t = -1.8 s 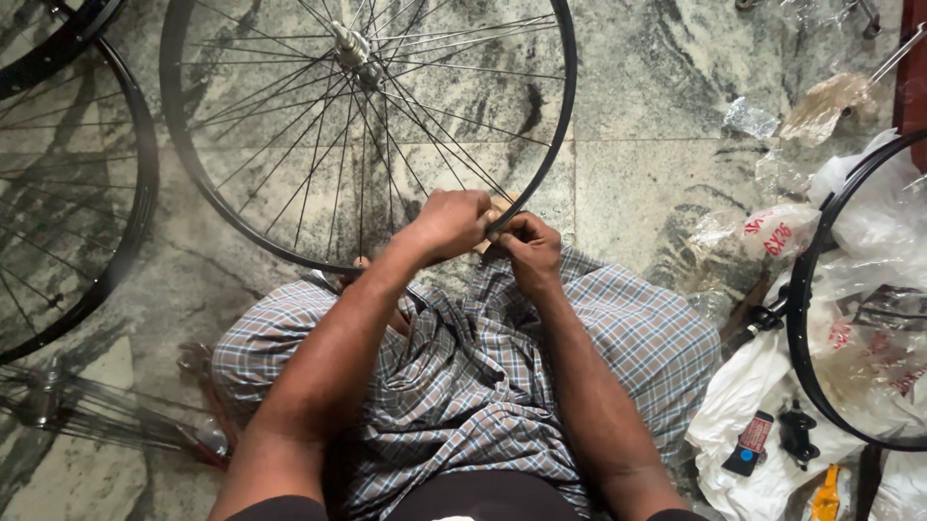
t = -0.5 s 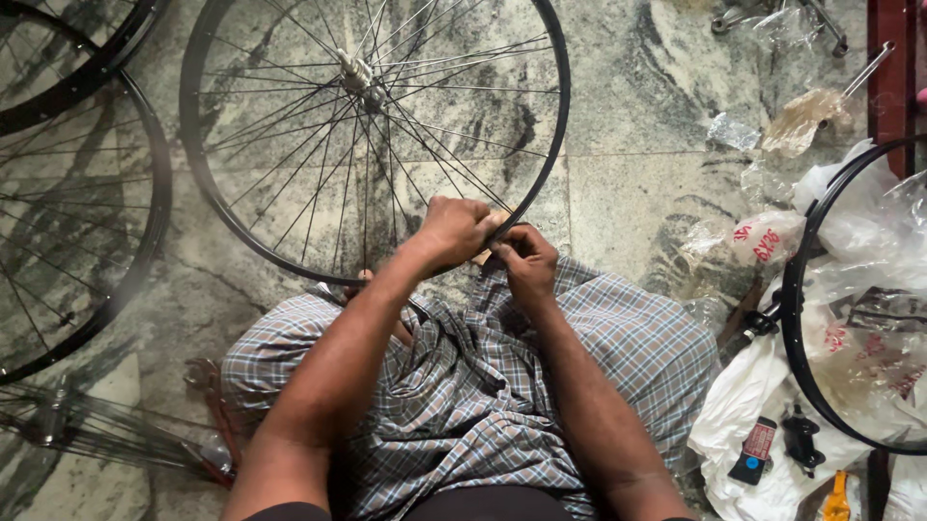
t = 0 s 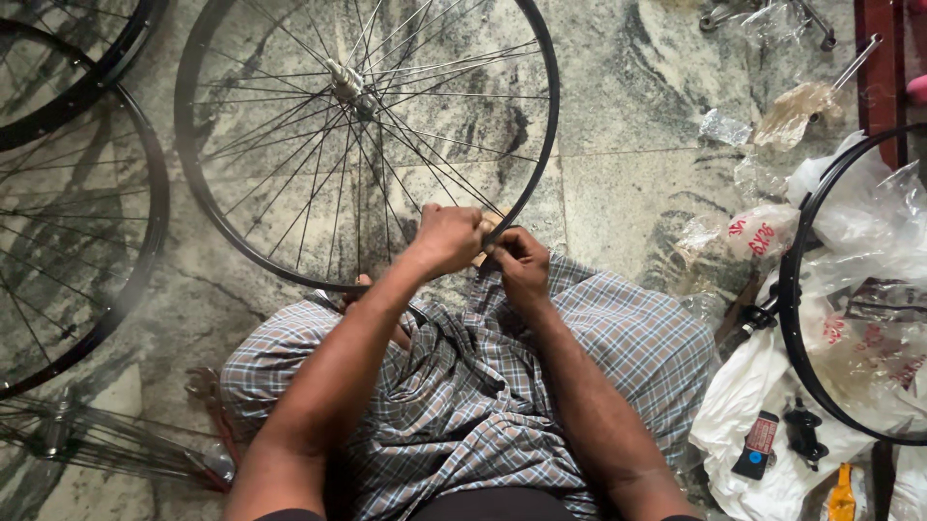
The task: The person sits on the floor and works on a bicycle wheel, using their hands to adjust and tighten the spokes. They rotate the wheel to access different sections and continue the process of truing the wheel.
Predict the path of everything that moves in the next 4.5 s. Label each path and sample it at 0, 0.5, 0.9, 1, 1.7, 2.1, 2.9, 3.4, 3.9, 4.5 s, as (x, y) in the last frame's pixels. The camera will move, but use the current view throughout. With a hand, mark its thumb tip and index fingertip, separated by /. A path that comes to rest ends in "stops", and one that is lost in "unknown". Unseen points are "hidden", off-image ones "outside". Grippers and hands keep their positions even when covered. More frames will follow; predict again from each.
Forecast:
black-rimmed spoked bicycle wheel with silver hub: (361, 97) (361, 93) (360, 90) (360, 92) (336, 91) (340, 91) (339, 96) (338, 86) (345, 95) (368, 87)
left hand: (487, 221)/(476, 235) (491, 222)/(477, 237) (488, 222)/(475, 233) (487, 218)/(472, 232) (452, 245)/(450, 232) (434, 224)/(436, 213) (470, 200)/(461, 205) (471, 196)/(467, 203) (477, 220)/(473, 219) (480, 225)/(475, 235)
right hand: (490, 245)/(494, 243) (492, 243)/(493, 240) (491, 243)/(492, 240) (491, 244)/(492, 241) (456, 267)/(456, 267) (525, 227)/(516, 216) (505, 215)/(504, 209) (498, 222)/(501, 215) (485, 240)/(487, 235) (485, 247)/(492, 246)

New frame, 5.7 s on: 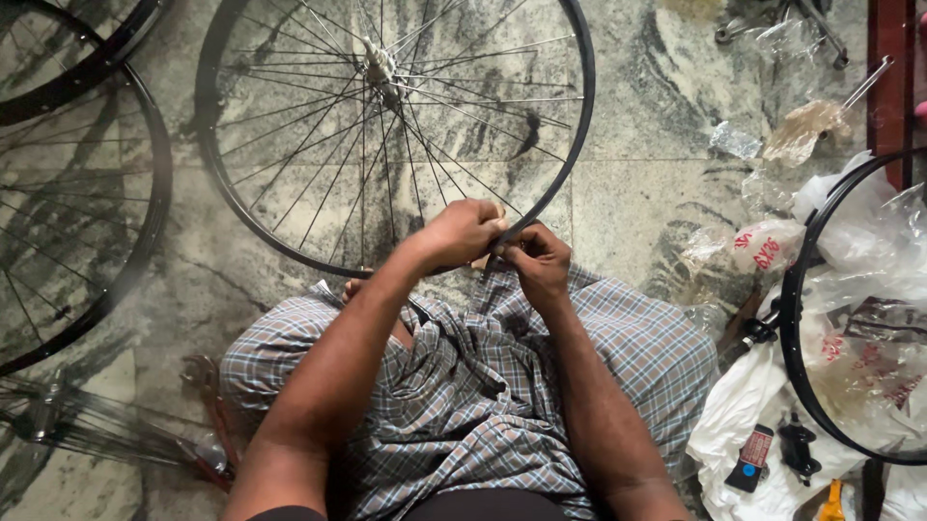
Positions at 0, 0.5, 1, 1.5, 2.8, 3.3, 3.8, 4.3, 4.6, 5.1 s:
left hand: (509, 227)/(500, 242) (502, 220)/(492, 234) (506, 227)/(497, 239) (498, 217)/(486, 230) (436, 265)/(425, 267) (451, 129)/(448, 132) (429, 110)/(428, 106) (433, 114)/(428, 89) (434, 121)/(441, 106) (444, 132)/(459, 131)
right hand: (504, 251)/(509, 246) (506, 249)/(508, 243) (506, 248)/(506, 241) (505, 248)/(503, 241) (568, 218)/(568, 209) (555, 218)/(555, 219) (553, 219)/(553, 220) (547, 220)/(547, 224) (544, 220)/(544, 222) (540, 224)/(543, 226)

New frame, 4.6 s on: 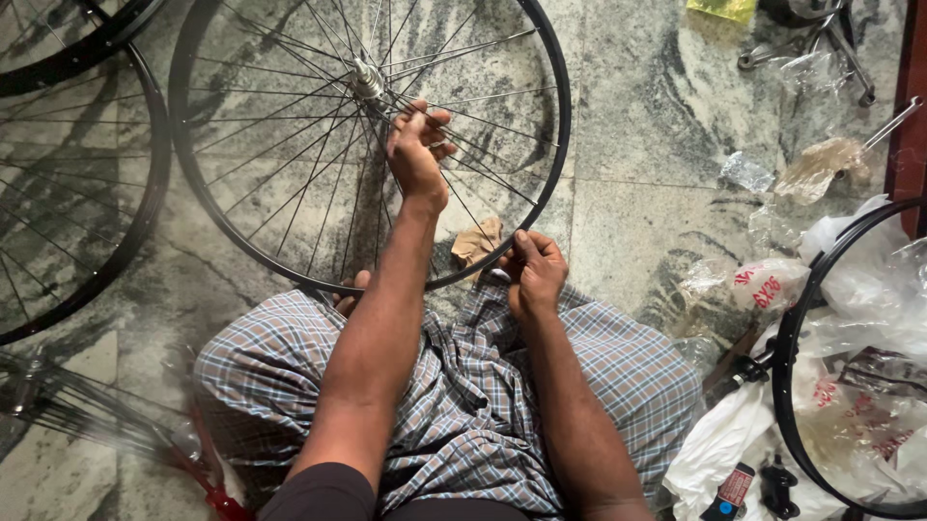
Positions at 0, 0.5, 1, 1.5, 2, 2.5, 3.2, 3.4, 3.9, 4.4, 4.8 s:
black-rimmed spoked bicycle wheel with silver hub: (371, 93) (370, 99) (368, 100) (373, 100) (374, 102) (379, 104) (374, 87) (373, 86) (376, 80) (377, 75) (380, 71)
left hand: (415, 123)/(423, 108) (425, 136)/(442, 135) (420, 144)/(430, 147) (420, 156)/(439, 157) (421, 155)/(425, 154) (449, 195)/(456, 199) (480, 223)/(472, 222) (485, 222)/(474, 219) (491, 218)/(477, 213) (491, 210)/(478, 211) (494, 217)/(479, 219)
right hand: (524, 234)/(524, 236) (520, 237)/(523, 240) (533, 238)/(528, 240) (527, 239)/(524, 241) (527, 237)/(524, 240) (523, 236)/(521, 238) (513, 243)/(513, 237) (511, 249)/(510, 240) (499, 253)/(504, 246) (497, 249)/(504, 246) (498, 245)/(506, 242)

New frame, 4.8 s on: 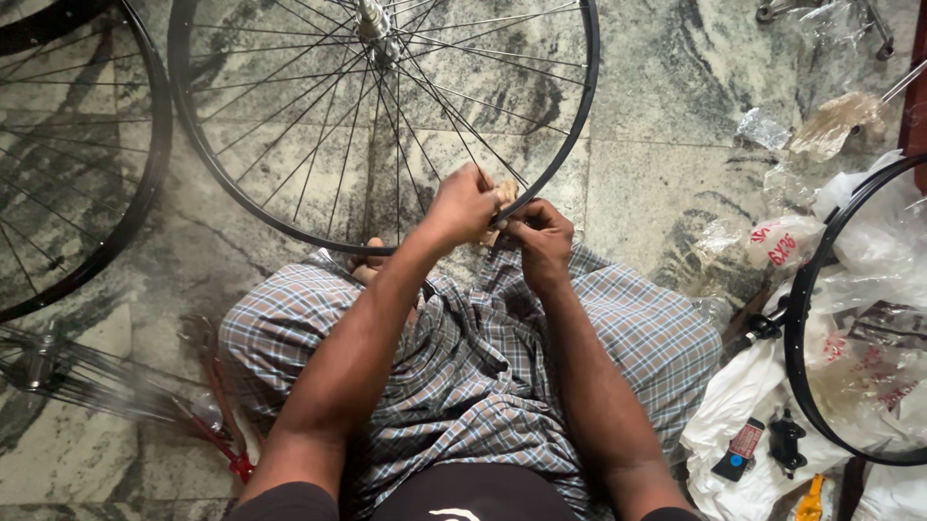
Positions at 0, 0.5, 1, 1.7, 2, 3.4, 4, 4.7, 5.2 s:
black-rimmed spoked bicycle wheel with silver hub: (382, 43) (382, 54) (384, 59) (382, 58) (384, 53) (385, 49) (386, 51) (383, 52) (366, 71)
left hand: (502, 194)/(486, 196) (504, 204)/(491, 208) (503, 202)/(493, 212) (509, 199)/(489, 212) (500, 201)/(496, 206) (495, 182)/(484, 198) (508, 201)/(494, 214) (508, 202)/(497, 208) (473, 227)/(452, 237)
right hand: (506, 222)/(515, 219) (507, 225)/(513, 218) (506, 226)/(511, 221) (509, 227)/(512, 222) (511, 226)/(513, 223) (508, 224)/(514, 221) (511, 228)/(513, 225) (509, 228)/(511, 226) (535, 218)/(534, 214)

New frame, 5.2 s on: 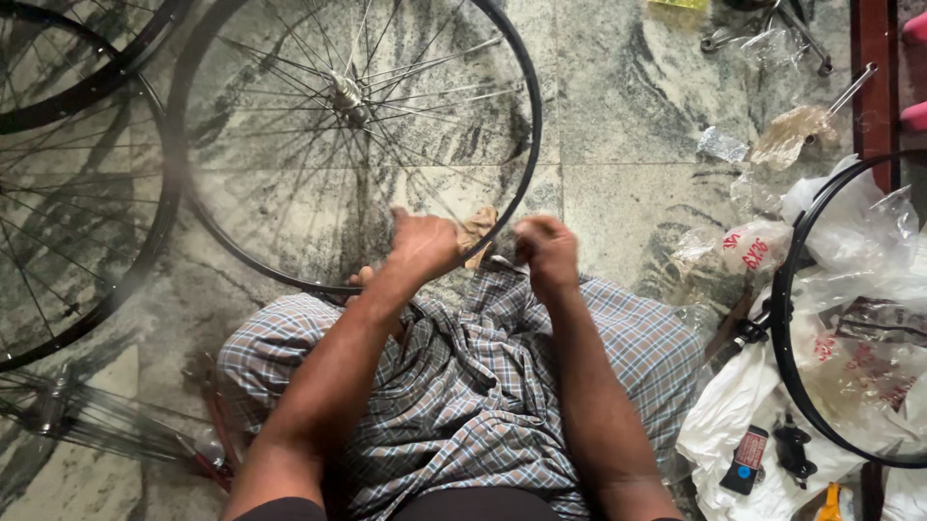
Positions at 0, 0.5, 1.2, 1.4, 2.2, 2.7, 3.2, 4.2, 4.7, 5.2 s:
black-rimmed spoked bicycle wheel with silver hub: (353, 107) (351, 110) (367, 109) (389, 88) (392, 92) stops
left hand: (461, 245)/(442, 255) (464, 239)/(457, 236) (492, 231)/(491, 239) (493, 237)/(484, 250) (495, 234)/(491, 246) (498, 234)/(489, 247) (498, 232)/(492, 249) (499, 227)/(489, 235) (502, 234)/(498, 247) (501, 232)/(497, 247)
right hand: (520, 233)/(519, 230) (544, 218)/(546, 215) (548, 219)/(549, 211) (557, 213)/(561, 204) (510, 252)/(515, 247) (499, 258)/(509, 252) (503, 257)/(518, 250) (504, 256)/(512, 255) stops

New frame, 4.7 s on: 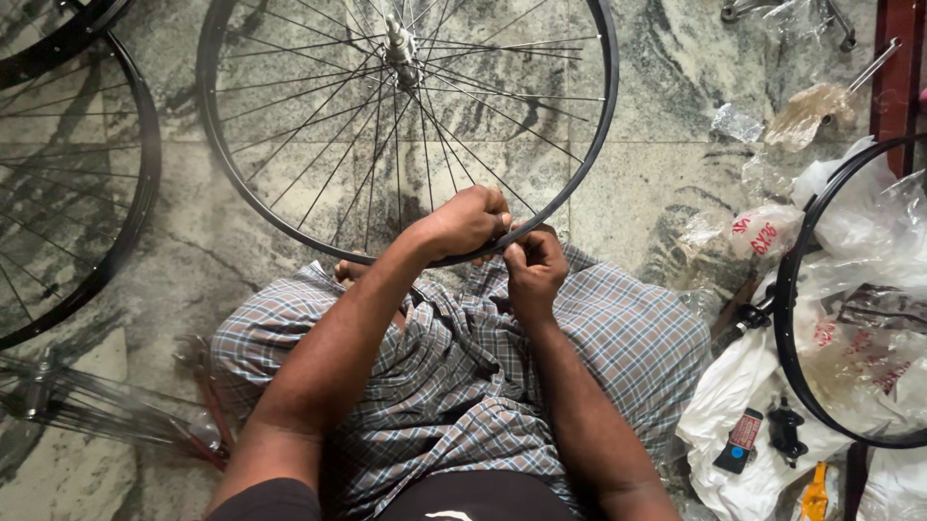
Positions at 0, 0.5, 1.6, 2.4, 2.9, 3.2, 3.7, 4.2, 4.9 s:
black-rimmed spoked bicycle wheel with silver hub: (406, 67) (406, 68) (406, 70) (403, 64) (400, 65) (397, 67) (399, 68) (395, 68) (392, 87)
left hand: (512, 219)/(507, 232) (512, 218)/(506, 233) (511, 214)/(492, 227) (510, 221)/(499, 228) (508, 210)/(488, 222) (506, 207)/(487, 221) (495, 223)/(492, 230) (493, 215)/(478, 227) (442, 248)/(435, 249)
right hand: (512, 244)/(517, 241) (514, 244)/(517, 246) (509, 242)/(517, 237) (511, 241)/(518, 239) (512, 243)/(517, 238) (511, 242)/(515, 238) (507, 240)/(508, 236) (493, 244)/(497, 244) (577, 212)/(578, 199)

